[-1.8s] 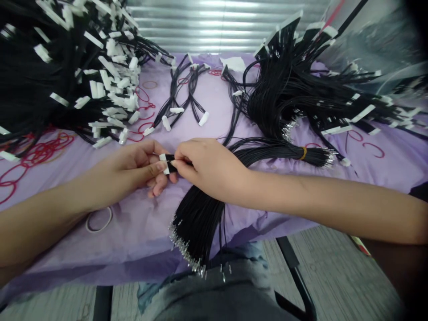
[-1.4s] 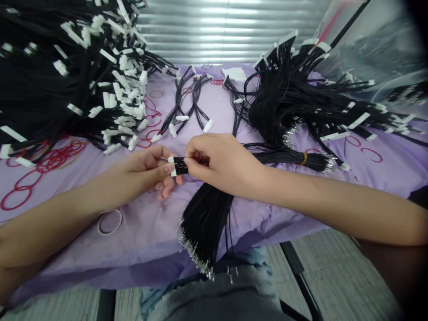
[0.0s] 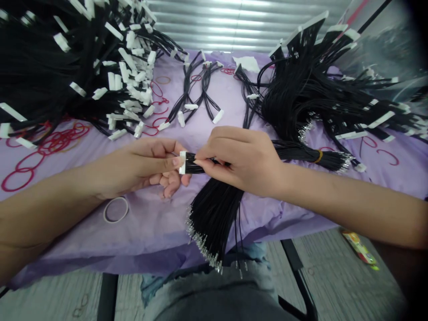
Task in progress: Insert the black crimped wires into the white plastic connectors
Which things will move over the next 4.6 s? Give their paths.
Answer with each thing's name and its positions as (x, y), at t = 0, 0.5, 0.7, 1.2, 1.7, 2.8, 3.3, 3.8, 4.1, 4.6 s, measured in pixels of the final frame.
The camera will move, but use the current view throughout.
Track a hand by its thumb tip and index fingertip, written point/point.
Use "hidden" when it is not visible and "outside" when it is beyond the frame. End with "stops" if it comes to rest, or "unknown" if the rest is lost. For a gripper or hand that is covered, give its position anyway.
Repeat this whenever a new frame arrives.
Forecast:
white connector with black wires: (186, 162) (183, 162) (183, 162) (181, 152) (182, 155) (183, 158) stops
black crimped wires: hidden hidden hidden hidden (190, 208) (194, 153) (189, 155) stops
left hand: (189, 168)/(186, 169) (184, 167)/(188, 165) (185, 169)/(187, 164) (182, 160)/(180, 157) (183, 158)/(179, 158) (185, 162)/(183, 162) (187, 165)/(184, 167) stops
right hand: (204, 157)/(202, 163) (198, 152)/(196, 159) (195, 156)/(194, 162) (201, 190)/(201, 189) (200, 194)/(202, 198) (202, 151)/(208, 158) (194, 154)/(200, 161) stops

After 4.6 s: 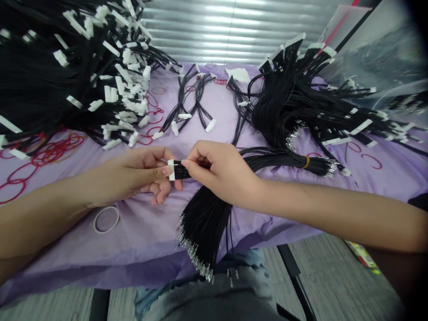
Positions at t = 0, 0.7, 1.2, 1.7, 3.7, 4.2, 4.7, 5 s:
white connector with black wires: (172, 114) (172, 114) (172, 114) (172, 114) (172, 114) (172, 114) (168, 121) (156, 98)
right hand: (185, 162)/(191, 170) (180, 170)/(188, 172) (181, 170)/(187, 169) (189, 152)/(194, 163) unknown

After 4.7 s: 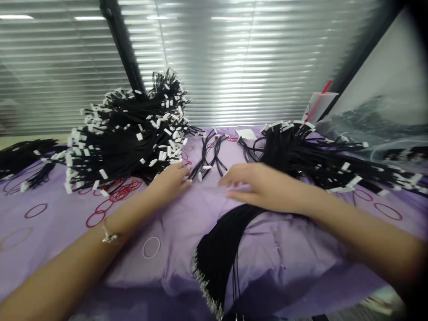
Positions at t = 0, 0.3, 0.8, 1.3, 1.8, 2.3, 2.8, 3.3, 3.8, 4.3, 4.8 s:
white connector with black wires: (196, 169) (190, 156) (187, 157) (198, 164) (219, 190) (209, 203) stops
black crimped wires: hidden hidden hidden (205, 243) (203, 236) (213, 195) (217, 197) (218, 197) (216, 199) stops
left hand: (193, 181)/(194, 177) (185, 156)/(186, 161) (178, 153)/(179, 150) (191, 163)/(193, 161) (214, 195)/(216, 192) (213, 202)/(214, 202) stops
right hand: (228, 198)/(218, 190) (214, 232)/(207, 225) (211, 237)/(209, 241) (213, 237)/(215, 241) (209, 230)/(210, 233) (216, 201)/(220, 205) (223, 202)/(228, 204) (223, 201)/(228, 203) (221, 203)/(225, 207) stops

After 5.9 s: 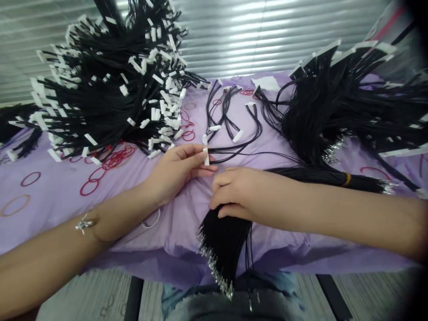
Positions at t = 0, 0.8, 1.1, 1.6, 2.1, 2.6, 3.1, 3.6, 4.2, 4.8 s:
black crimped wires: hidden (195, 200) (219, 166) (220, 156) (220, 157) (218, 159) (219, 161) hidden hidden hidden
black crimped wires: hidden hidden hidden hidden hidden hidden hidden hidden (203, 209) (216, 165)
left hand: (212, 155)/(212, 155) (213, 157)/(213, 163) (213, 158)/(215, 160) (213, 159)/(217, 156) (215, 161)/(218, 157) (217, 162)/(218, 162) (218, 164)/(218, 164) (218, 160)/(218, 159) (208, 150)/(210, 152) (211, 152)/(211, 153)
right hand: (219, 214)/(218, 214) (204, 200)/(208, 204) (224, 167)/(230, 177) (228, 159)/(229, 164) (229, 159)/(231, 165) (225, 162)/(225, 168) (226, 164)/(227, 170) (225, 157)/(225, 162) (215, 202)/(211, 208) (218, 168)/(228, 172)

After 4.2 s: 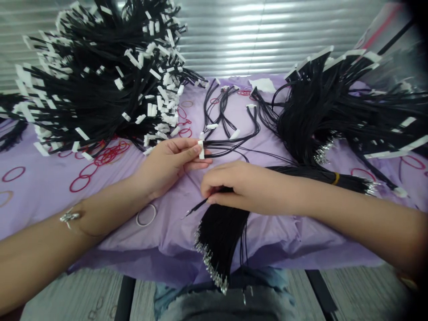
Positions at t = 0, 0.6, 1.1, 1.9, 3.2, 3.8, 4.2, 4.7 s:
black crimped wires: (199, 206) (213, 162) (218, 151) (217, 155) (215, 156) (212, 159) hidden hidden
left hand: (205, 147)/(207, 149) (208, 149)/(208, 150) (207, 150)/(210, 148) (212, 153)/(213, 150) (214, 156)/(213, 152) (213, 158)/(209, 155) (209, 144)/(205, 146) (200, 143)/(201, 145)
right hand: (211, 199)/(207, 204) (215, 164)/(225, 169) (223, 151)/(231, 157) (221, 156)/(224, 160) (220, 156)/(222, 162) (214, 159)/(216, 164) (225, 149)/(220, 159) (212, 212)/(215, 216)

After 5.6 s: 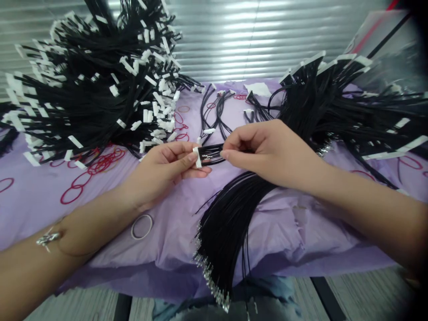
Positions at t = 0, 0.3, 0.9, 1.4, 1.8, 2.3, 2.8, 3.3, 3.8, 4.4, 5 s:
white connector with black wires: (203, 156) (203, 155) (202, 156) (204, 158) (204, 158) (206, 161) (207, 165) (204, 158) (201, 148) (210, 181) (200, 155)
black crimped wires: (217, 156) (216, 161) (212, 177) (216, 162) (217, 163) (215, 166) (212, 167) hidden hidden hidden hidden
left hand: (206, 155)/(206, 152) (206, 155)/(206, 152) (207, 156)/(207, 155) (207, 158)/(208, 153) (208, 160)/(208, 155) (210, 161)/(209, 157) (210, 165)/(207, 162) (204, 155)/(199, 146) (195, 159)/(204, 134) (203, 188)/(216, 181) (201, 157)/(198, 159)
right hand: (224, 157)/(229, 164) (226, 161)/(228, 166) (219, 174)/(218, 179) (225, 163)/(229, 171) (226, 163)/(227, 170) (223, 166)/(225, 173) (219, 169)/(221, 176) (219, 165)/(216, 169) (214, 201)/(216, 203) (213, 211)/(214, 213) (209, 198)/(204, 203)

